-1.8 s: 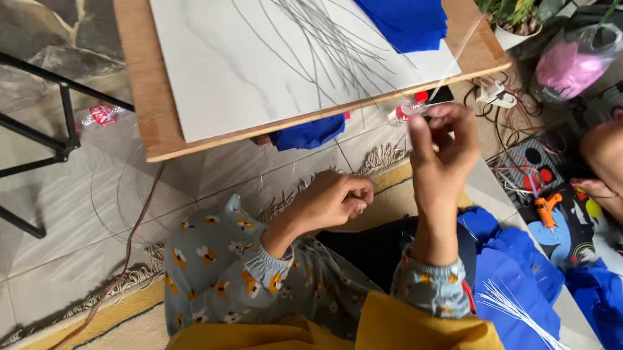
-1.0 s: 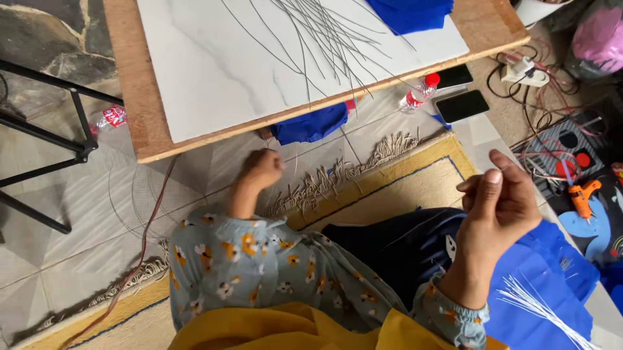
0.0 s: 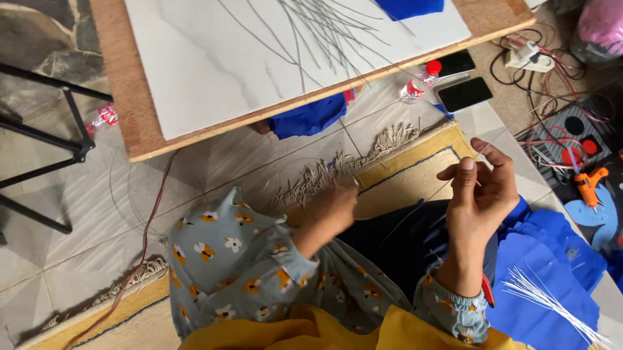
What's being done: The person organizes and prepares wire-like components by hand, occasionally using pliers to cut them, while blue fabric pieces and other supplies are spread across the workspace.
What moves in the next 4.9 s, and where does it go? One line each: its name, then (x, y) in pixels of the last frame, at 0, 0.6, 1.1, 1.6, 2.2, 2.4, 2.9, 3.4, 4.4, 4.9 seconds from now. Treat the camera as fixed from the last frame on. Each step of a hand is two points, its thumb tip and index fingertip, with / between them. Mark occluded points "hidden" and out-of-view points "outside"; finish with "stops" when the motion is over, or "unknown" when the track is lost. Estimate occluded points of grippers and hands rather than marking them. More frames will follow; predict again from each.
thin silver wire strands: (471, 159) (281, 140) (276, 157) (265, 154) (353, 204) (366, 216) (380, 206) (395, 222) (433, 153) (450, 188)
left hand: (341, 209)/(351, 200) (283, 146)/(285, 136) (288, 164)/(301, 160) (266, 149)/(273, 146) (345, 210)/(349, 213) (360, 235)/(355, 244) (360, 186)/(357, 190) (370, 169)/(368, 163) (412, 160)/(423, 172) (422, 219)/(427, 233)
right hand: (468, 156)/(473, 146) (472, 158)/(477, 150) (450, 161)/(453, 153) (317, 196)/(308, 198) (350, 199)/(345, 210) (356, 176)/(346, 187) (377, 196)/(375, 207) (404, 258)/(397, 251) (450, 155)/(445, 128) (481, 164)/(462, 145)

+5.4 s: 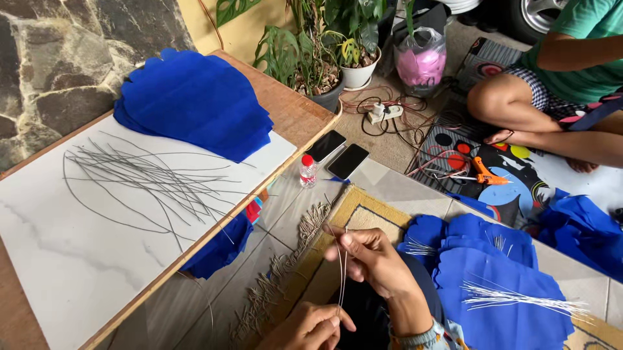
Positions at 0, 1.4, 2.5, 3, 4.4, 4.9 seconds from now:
thin silver wire strands: (343, 274) (329, 293) (325, 292) (328, 295) (321, 281) (315, 272)
left hand: (338, 319)/(350, 333) (326, 306)/(332, 310) (322, 308)/(336, 319) (326, 310)/(337, 324) (319, 295)/(329, 284) (314, 286)/(320, 284)
right hand: (344, 240)/(331, 252) (331, 272)/(323, 267) (329, 273)/(316, 270) (331, 273)/(322, 272) (328, 255)/(325, 256) (317, 262)/(318, 260)

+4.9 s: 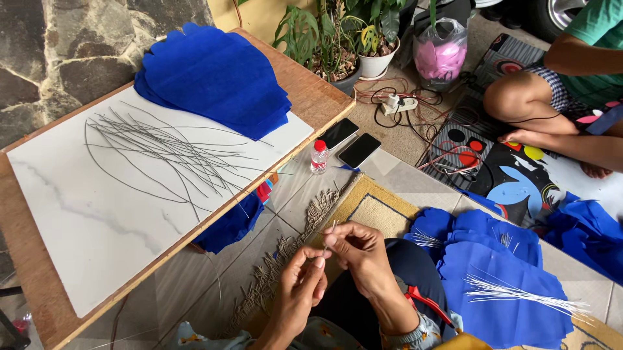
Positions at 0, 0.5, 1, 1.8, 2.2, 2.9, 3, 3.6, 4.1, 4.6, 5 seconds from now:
thin silver wire strands: (325, 248) (350, 239) (272, 249) (226, 254) (233, 231) (220, 235) (218, 235) (236, 238) (225, 241) (217, 241) (227, 240)
left hand: (323, 261)/(329, 260) (334, 262)/(341, 262) (265, 244)/(272, 239) (226, 251)/(226, 242) (252, 245)/(240, 229) (243, 239)/(241, 237) (242, 241)/(241, 237) (280, 254)/(282, 250) (245, 244)/(249, 247) (245, 244)/(249, 249) (258, 248)/(261, 252)
right hand: (328, 237)/(330, 236) (368, 214)/(371, 214) (286, 267)/(275, 278) (270, 281)/(273, 291) (286, 269)/(291, 277) (281, 272)/(278, 265) (281, 273)/(277, 268) (298, 267)/(295, 264) (290, 277)/(293, 259) (286, 275)/(283, 261) (291, 270)/(289, 269)

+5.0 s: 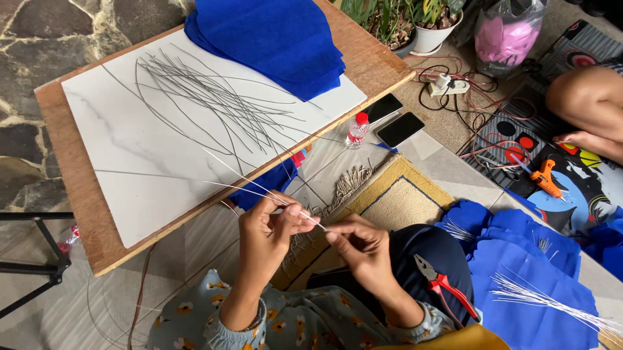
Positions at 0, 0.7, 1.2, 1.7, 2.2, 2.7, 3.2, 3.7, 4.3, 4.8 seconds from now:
thin silver wire strands: (268, 195) (271, 204) (226, 257) (242, 281) (269, 286) (260, 290) stops
red-handled pliers: (438, 284) (438, 284) (438, 284) (438, 284) (434, 281) (341, 303) (327, 291) (325, 292) stops
left hand: (300, 208)/(301, 213) (316, 215)/(315, 216) (267, 254)/(271, 255) (274, 275)/(278, 276) (295, 277)/(295, 277) (286, 280)/(287, 279) stops
right hand: (328, 236)/(325, 234) (333, 235)/(331, 219) (325, 261)/(302, 261) (385, 284)/(395, 265) (427, 300)/(443, 292) (334, 323)/(342, 324) (325, 314)/(320, 305) (321, 305)/(322, 310) (322, 317)/(324, 312) (321, 308)/(313, 303)

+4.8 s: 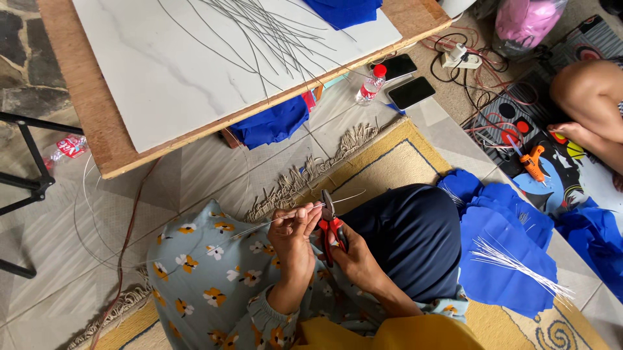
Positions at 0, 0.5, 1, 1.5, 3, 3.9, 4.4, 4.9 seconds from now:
thin silver wire strands: (274, 220) (277, 220) (288, 218) (289, 220) (305, 224) (317, 230) (302, 227) (301, 227)
red-handled pliers: (331, 226) (332, 227) (347, 226) (347, 226) (362, 238) (378, 240) (368, 228) (377, 225)
left hand: (303, 209)/(305, 211) (304, 209)/(306, 211) (310, 210)/(313, 212) (311, 212)/(316, 212) (326, 221)/(327, 224) (335, 224)/(336, 229) (321, 220)/(321, 222) (315, 220)/(316, 222)
right hand: (330, 242)/(323, 237) (322, 240)/(333, 222) (326, 229)/(326, 244) (325, 237)/(327, 248) (350, 257)/(350, 262) (357, 258)/(358, 271) (340, 253)/(336, 253) (345, 252)/(344, 239)

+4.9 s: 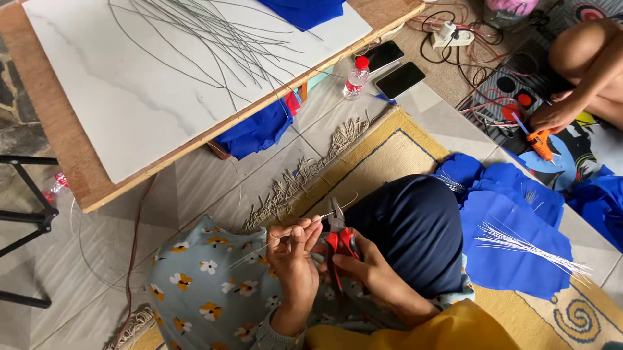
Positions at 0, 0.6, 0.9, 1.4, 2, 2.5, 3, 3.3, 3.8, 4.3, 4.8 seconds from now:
thin silver wire strands: (284, 237) (285, 236) (283, 234) (282, 234) (284, 240) (288, 243) stops
left hand: (297, 228)/(300, 230) (298, 229)/(300, 230) (295, 227)/(295, 229) (298, 227)/(299, 228) (300, 229)/(298, 231) (302, 232)/(302, 234) stops
right hand: (332, 257)/(332, 243) (333, 254)/(336, 245) (329, 259)/(334, 251) (325, 260)/(329, 254) (324, 258)/(330, 254) (337, 251)/(336, 253) (334, 254)/(334, 252) (337, 254)/(335, 252) (336, 252)/(335, 248) (337, 243)/(324, 256) (330, 256)/(327, 258)

